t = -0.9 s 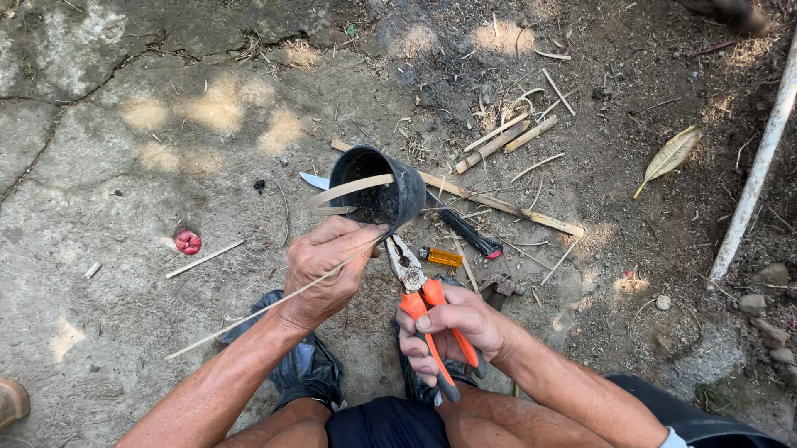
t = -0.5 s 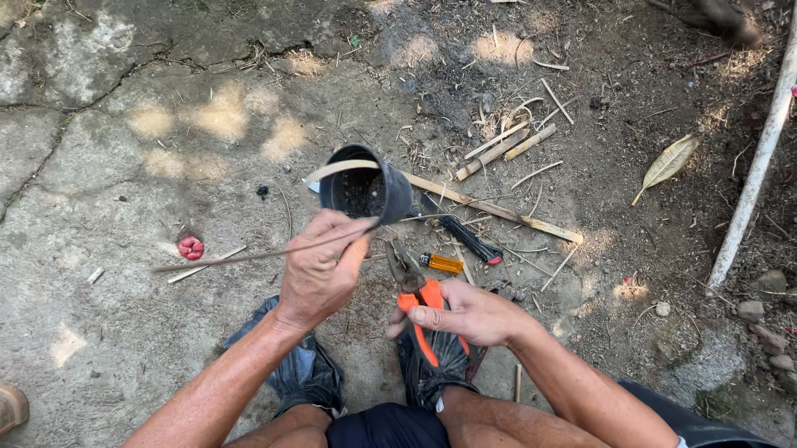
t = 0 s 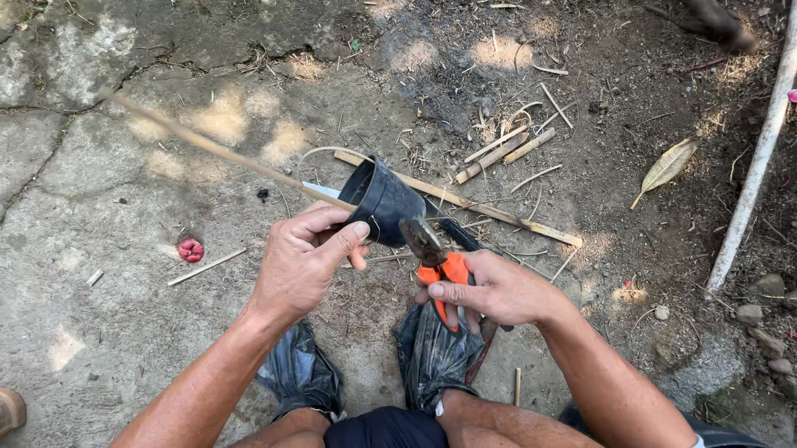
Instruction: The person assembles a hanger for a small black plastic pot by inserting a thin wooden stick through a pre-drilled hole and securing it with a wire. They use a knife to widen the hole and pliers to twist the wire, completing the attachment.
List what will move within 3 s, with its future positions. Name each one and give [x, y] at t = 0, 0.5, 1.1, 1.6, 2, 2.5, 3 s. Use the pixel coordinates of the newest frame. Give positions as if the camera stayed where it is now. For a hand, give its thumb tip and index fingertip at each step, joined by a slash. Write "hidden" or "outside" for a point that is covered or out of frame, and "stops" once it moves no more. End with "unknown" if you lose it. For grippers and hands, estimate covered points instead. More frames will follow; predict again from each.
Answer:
small black plastic pot: [381, 203] [351, 175] [358, 182] [361, 186] [359, 185] [365, 189] [371, 192]
orange-handled pliers: [437, 265] [431, 227] [399, 261] stops
long thin bamboo strip: [237, 158] [193, 222] [197, 231] [209, 242] [208, 266] [201, 222] [206, 221]
left hand: [363, 231]/[371, 226] [352, 215]/[357, 200] [361, 225]/[369, 216] [370, 241]/[380, 230] [367, 247]/[375, 229] [372, 241]/[378, 224] [371, 231]/[378, 221]
right hand: [433, 289]/[426, 301] [427, 253]/[436, 251] [399, 229]/[404, 212] [393, 232]/[392, 213] [390, 230]/[398, 214] [391, 223]/[402, 217] [391, 233]/[394, 226]

